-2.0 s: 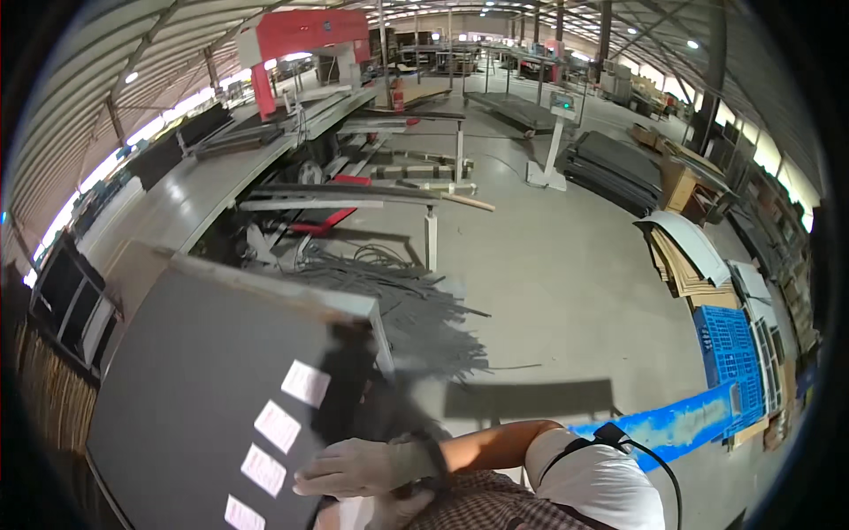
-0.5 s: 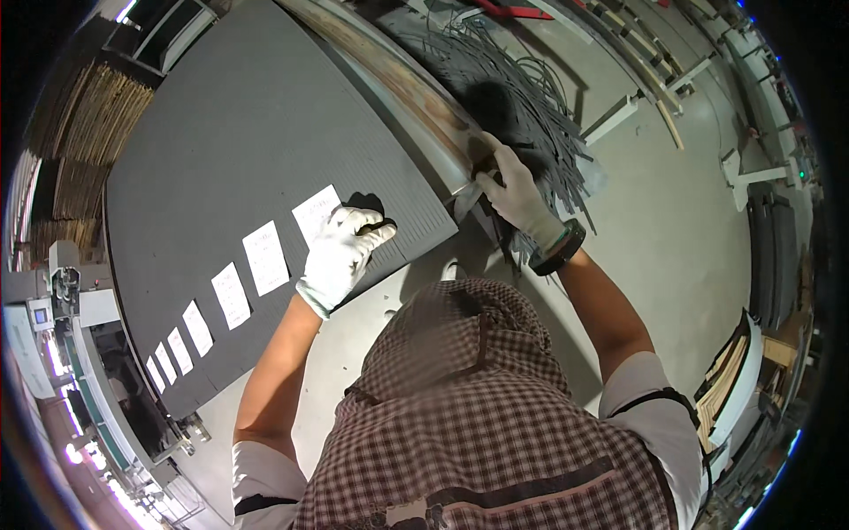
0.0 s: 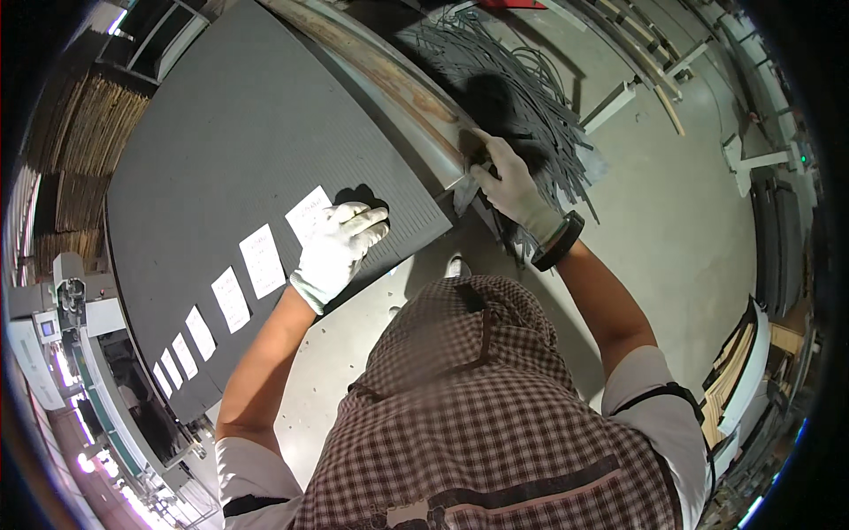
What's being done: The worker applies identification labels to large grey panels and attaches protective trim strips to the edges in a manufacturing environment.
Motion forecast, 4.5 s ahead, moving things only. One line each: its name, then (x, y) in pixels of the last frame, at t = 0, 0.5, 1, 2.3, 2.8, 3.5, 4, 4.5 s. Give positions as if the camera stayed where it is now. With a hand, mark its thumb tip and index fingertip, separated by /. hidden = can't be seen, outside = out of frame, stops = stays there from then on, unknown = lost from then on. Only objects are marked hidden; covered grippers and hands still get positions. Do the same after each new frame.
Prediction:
left hand: (366, 240)/(384, 229) (377, 232)/(392, 218) (378, 230)/(395, 215) (242, 423)/(240, 413) (288, 494)/(286, 492) outside outside outside
right hand: (477, 168)/(476, 131) (476, 166)/(474, 134) (477, 163)/(475, 135) (218, 432)/(204, 426) (242, 511)/(243, 516) outside outside outside

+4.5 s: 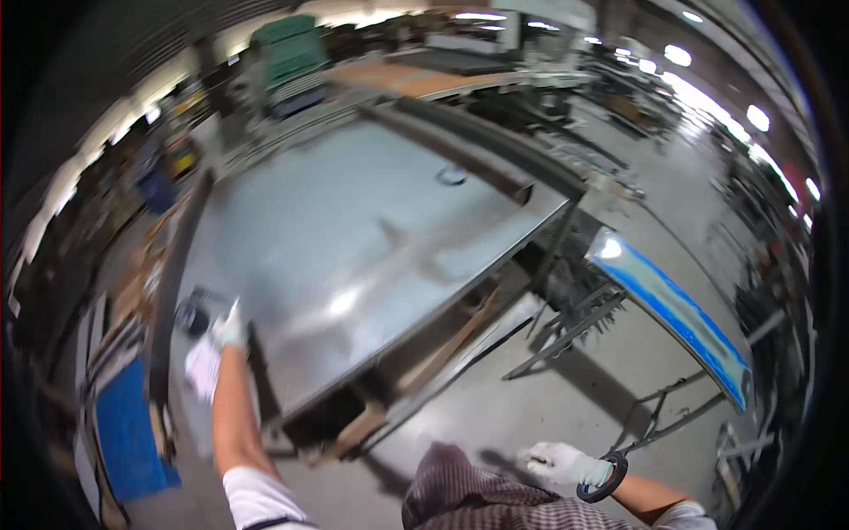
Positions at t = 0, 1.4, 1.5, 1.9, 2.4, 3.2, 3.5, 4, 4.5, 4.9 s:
long grey foam strips: (488, 136) (488, 136) (488, 136) (488, 136) (536, 132) (533, 134) (535, 133) (534, 129) (532, 123) (548, 106)
narrow steel bar: (451, 152) (470, 158) (480, 154) (473, 149) (505, 138) stops
long knife with black handle: (216, 297) (534, 167) (521, 171) (482, 163) (533, 183) (533, 184) (531, 183) (558, 189) (570, 218) (536, 217)
left hand: (232, 297)/(240, 302) (505, 191)/(483, 185) (519, 188)/(492, 184) (504, 164)/(482, 168) (544, 196)/(549, 184) (535, 189)/(547, 183) (539, 189)/(551, 180) (539, 186)/(551, 180) (542, 188)/(554, 178) (562, 163)/(552, 165)
right hand: (532, 468)/(522, 456) (552, 163)/(546, 164) (544, 162)/(536, 163) (520, 155)/(510, 156) (552, 170)/(545, 170) (551, 171)/(543, 173) (550, 172)/(541, 173) (570, 179)/(564, 181) (596, 194)/(593, 194) (564, 169)/(556, 166)

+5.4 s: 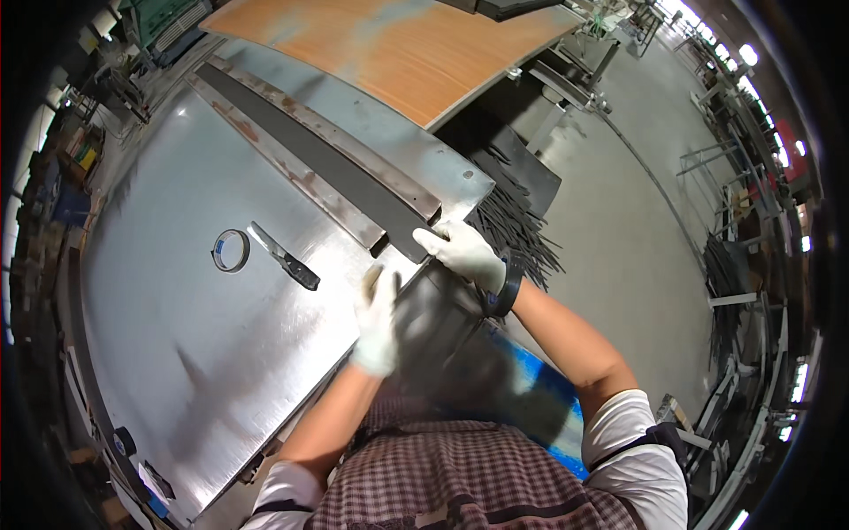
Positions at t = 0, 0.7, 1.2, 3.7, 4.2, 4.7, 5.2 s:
long grey foam strips: (318, 156) (348, 171) (486, 292) hidden hidden hidden hidden
left hand: (388, 274)/(383, 267) (467, 297)/(463, 270) (378, 239)/(423, 226) unknown
right hand: (419, 238)/(432, 252) (444, 277)/(431, 278) (630, 425)/(606, 404) unknown

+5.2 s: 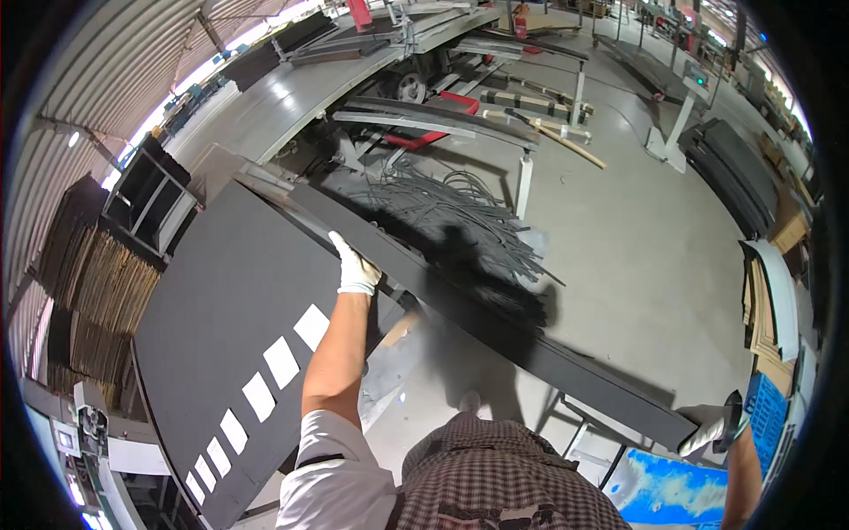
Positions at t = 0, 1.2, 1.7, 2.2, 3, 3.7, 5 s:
long grey foam strips: (471, 313) (518, 332) (487, 304) (463, 292) (443, 291) (413, 277) (310, 218)
wide rusty metal bar: (272, 189) (272, 189) (272, 189) (272, 189) (330, 193) (338, 196) (306, 183)
left hand: (327, 231)/(366, 224) (414, 304)/(446, 280) (403, 302)/(431, 281) (398, 286)/(433, 264) (407, 240)/(402, 235) (406, 248)/(407, 253) (364, 232)/(349, 208)

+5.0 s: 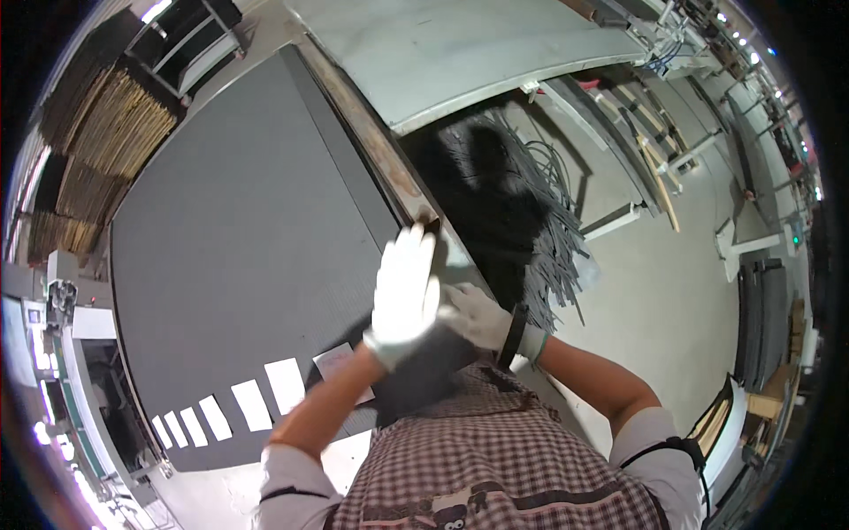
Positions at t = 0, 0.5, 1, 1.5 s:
left hand: (436, 280)/(431, 238) (451, 346)/(429, 303) (453, 347)/(430, 305) (451, 347)/(442, 309)
right hand: (440, 320)/(448, 288) (415, 274)/(414, 239) (412, 282)/(417, 248) (424, 227)/(425, 214)

